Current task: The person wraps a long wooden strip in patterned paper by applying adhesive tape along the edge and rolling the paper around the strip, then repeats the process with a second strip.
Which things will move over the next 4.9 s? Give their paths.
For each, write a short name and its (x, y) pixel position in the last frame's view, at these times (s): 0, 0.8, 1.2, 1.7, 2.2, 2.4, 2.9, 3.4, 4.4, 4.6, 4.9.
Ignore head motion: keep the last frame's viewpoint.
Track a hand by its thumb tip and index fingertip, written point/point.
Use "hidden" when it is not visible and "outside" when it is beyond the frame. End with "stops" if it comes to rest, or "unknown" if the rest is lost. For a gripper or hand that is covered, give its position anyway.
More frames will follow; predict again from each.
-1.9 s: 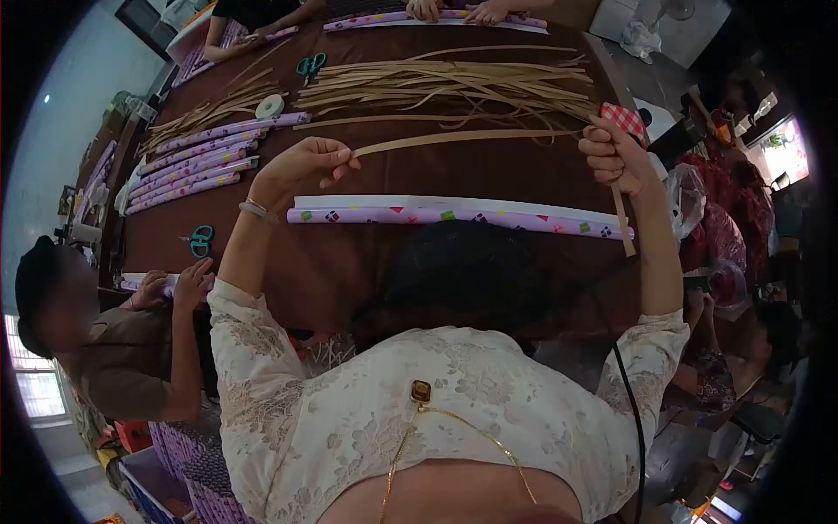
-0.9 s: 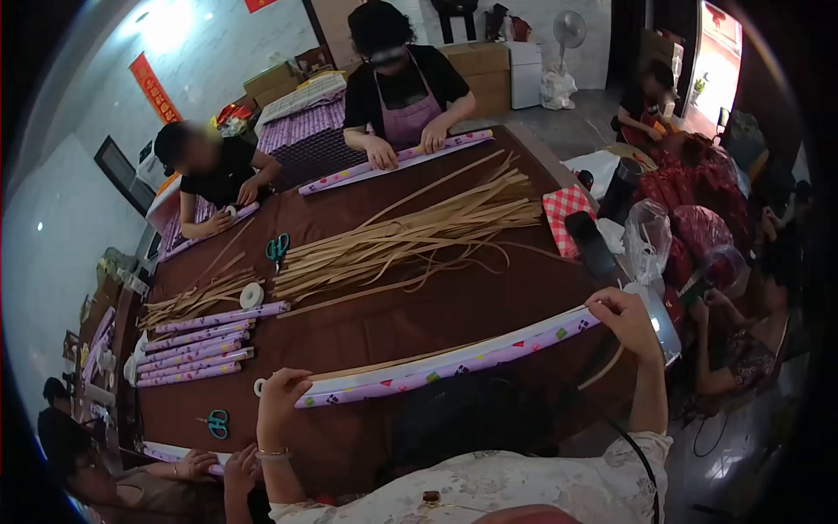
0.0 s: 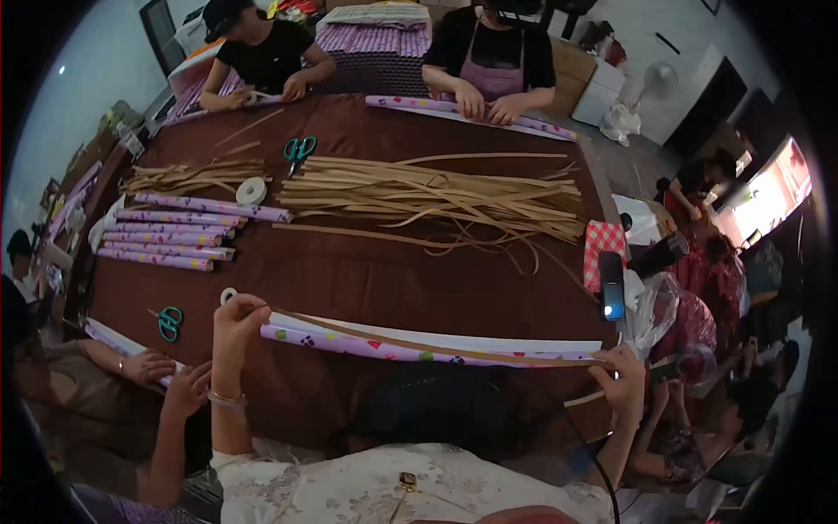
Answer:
long flat tan strip: (469, 354) (441, 309) (443, 304) (447, 377) (444, 252) (414, 258) (443, 270) stops
purple patterned paper roll: (439, 351) (439, 351) (439, 351) (439, 351) (439, 351) (439, 351) (445, 351) (453, 337) (455, 338) (453, 338) (451, 346)
left hand: (266, 311)/(262, 304) (255, 303)/(262, 314) (263, 298)/(270, 299) (291, 370)/(292, 367) (285, 255)/(284, 246) (259, 285)/(254, 279) (270, 311)/(273, 310) (267, 307)/(269, 308) (266, 318)/(264, 312) stops
right hand: (597, 365)/(600, 356) (563, 320)/(571, 333) (558, 319)/(561, 329) (556, 390)/(561, 386) (540, 258)/(543, 252) (461, 274)/(457, 267) (273, 315)/(274, 311) (274, 313)/(280, 307) stops

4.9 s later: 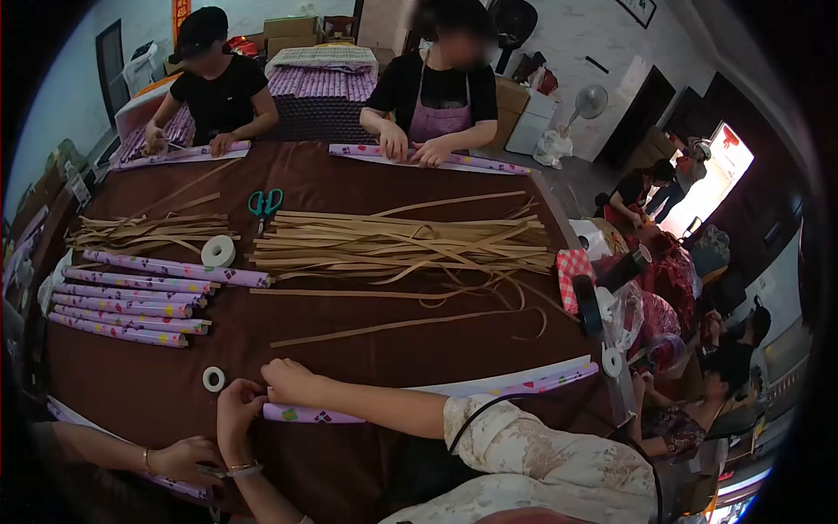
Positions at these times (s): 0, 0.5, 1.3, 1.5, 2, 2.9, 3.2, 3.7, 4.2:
purple patterned paper roll: (443, 390) (439, 398) (444, 400) (443, 398) (439, 401) (439, 398) (431, 411) (441, 396) (439, 394)
right hand: (273, 392)/(275, 381) (271, 394)/(269, 384) (273, 396)/(271, 386) (271, 397)/(270, 388) (267, 400)/(268, 387) (270, 394)/(270, 384) (274, 371)/(273, 367) (654, 162)/(680, 154) (650, 164)/(674, 152)

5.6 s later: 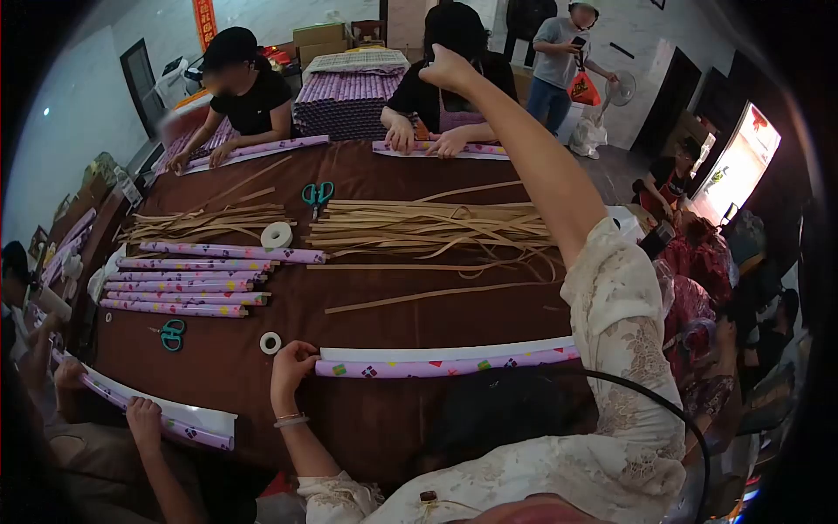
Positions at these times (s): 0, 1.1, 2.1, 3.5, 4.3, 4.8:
purple patterned paper roll: (471, 363) (475, 362) (424, 364) (426, 365) (487, 354) (487, 355)
right hand: (418, 76)/(434, 53) (409, 107)/(403, 85) (327, 350)/(329, 344) stops

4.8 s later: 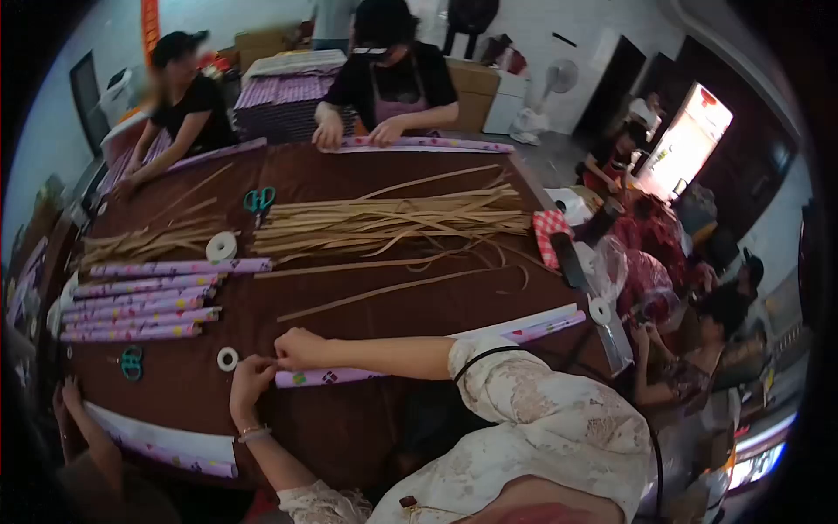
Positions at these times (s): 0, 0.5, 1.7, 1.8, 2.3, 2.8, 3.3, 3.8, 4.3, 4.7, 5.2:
purple patterned paper roll: (445, 346) (444, 343) (444, 345) (444, 344) (444, 344) (441, 354) (434, 348) (460, 344) (464, 341) (479, 339) (460, 346)
white tape backing strip: hidden hidden hidden hidden hidden (337, 347) (526, 311) (581, 323) (554, 317) (525, 311) (735, 199)
left hand: (273, 370)/(274, 366) (272, 368)/(275, 365) (273, 369)/(275, 365) (273, 369)/(275, 365) (274, 369)/(275, 365) (273, 366)/(272, 366) (273, 366)/(275, 365) (384, 329)/(378, 321) (448, 338)/(448, 337) (447, 344)/(445, 343) (447, 345)/(446, 343)
right hand: (280, 364)/(285, 359) (282, 363)/(285, 359) (284, 365)/(286, 360) (285, 365)/(285, 361) (283, 365)/(285, 360) (349, 342)/(350, 336) (617, 291)/(611, 289) (610, 295)/(603, 294) (477, 349)/(478, 339) (531, 303)/(524, 306) (755, 175)/(751, 157)

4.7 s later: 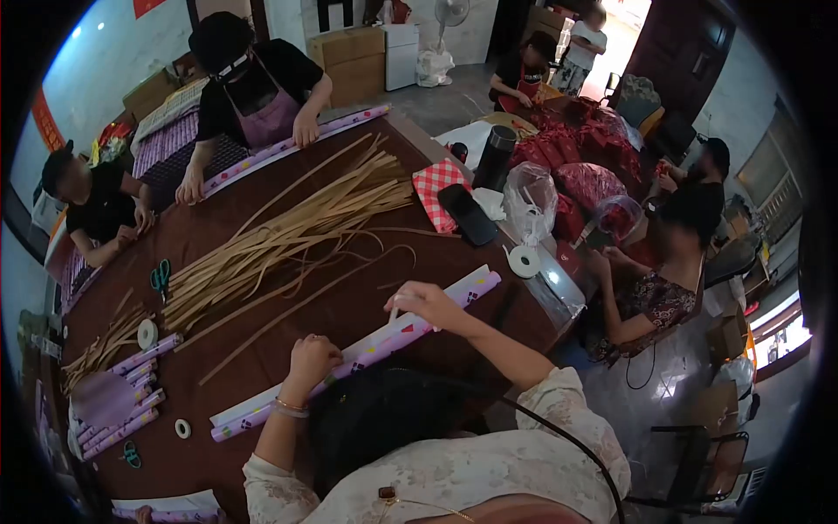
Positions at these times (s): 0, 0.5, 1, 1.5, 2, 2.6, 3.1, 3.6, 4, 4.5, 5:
long flat tan strip: (321, 291) (321, 291) (321, 291) (321, 291) (321, 291) (321, 291) (301, 302) (382, 281) (373, 308) (332, 337) (341, 348)
white tape backing strip: (394, 312) (643, 78) (442, 206) (526, 201) hidden hidden hidden hidden hidden hidden hidden
left hand: (337, 362)/(336, 360) (338, 362)/(338, 359) (341, 359)/(341, 357) (340, 358)/(340, 356) (340, 358)/(338, 356) (324, 358)/(320, 353) (264, 333)/(257, 327) (226, 375)/(222, 368) (202, 397)/(202, 396) (192, 418)/(190, 410) (207, 425)/(204, 424)
right hand: (397, 302)/(394, 306) (674, 16)/outside (570, 156)/(580, 148) (542, 189)/(543, 182) (491, 234)/(491, 226) (428, 201)/(434, 194) (401, 266)/(404, 258) (519, 198)/(500, 189) (500, 237)/(496, 232) (486, 246)/(487, 243) (496, 252)/(496, 248)

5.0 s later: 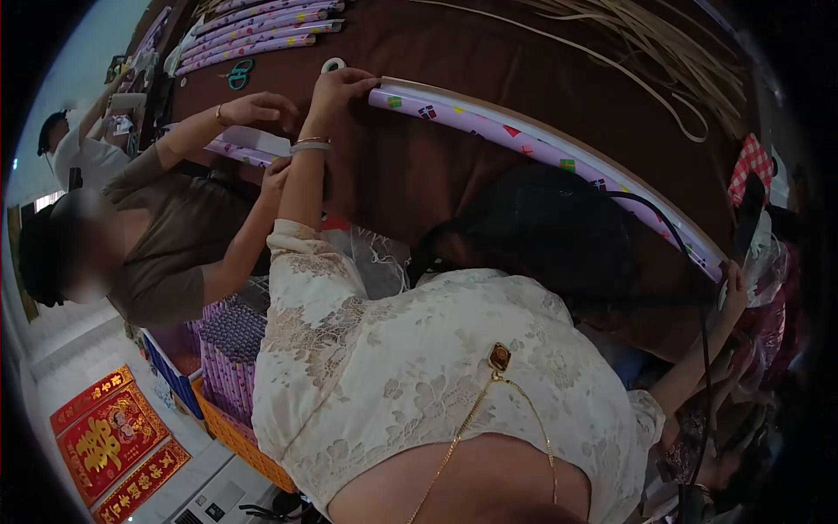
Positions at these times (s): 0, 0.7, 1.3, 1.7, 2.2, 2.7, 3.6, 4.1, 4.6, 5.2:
long flat tan strip: (596, 153) (596, 159) (597, 159) (598, 163) (604, 171) (618, 182) (611, 178) (609, 174) (612, 171) (589, 162)
purple patterned paper roll: (566, 157) (565, 161) (562, 162) (562, 165) (560, 174) (566, 184) (562, 185) (560, 185) (550, 185) (550, 172)
right hand: (734, 267)/(733, 262) (734, 275)/(734, 266) (734, 276)/(735, 271) (734, 275)/(735, 271) (730, 279)/(729, 275) (729, 273)/(727, 269) (722, 265)/(722, 263) (720, 264)/(723, 266) (743, 266)/(742, 259) (705, 239)/(703, 239)

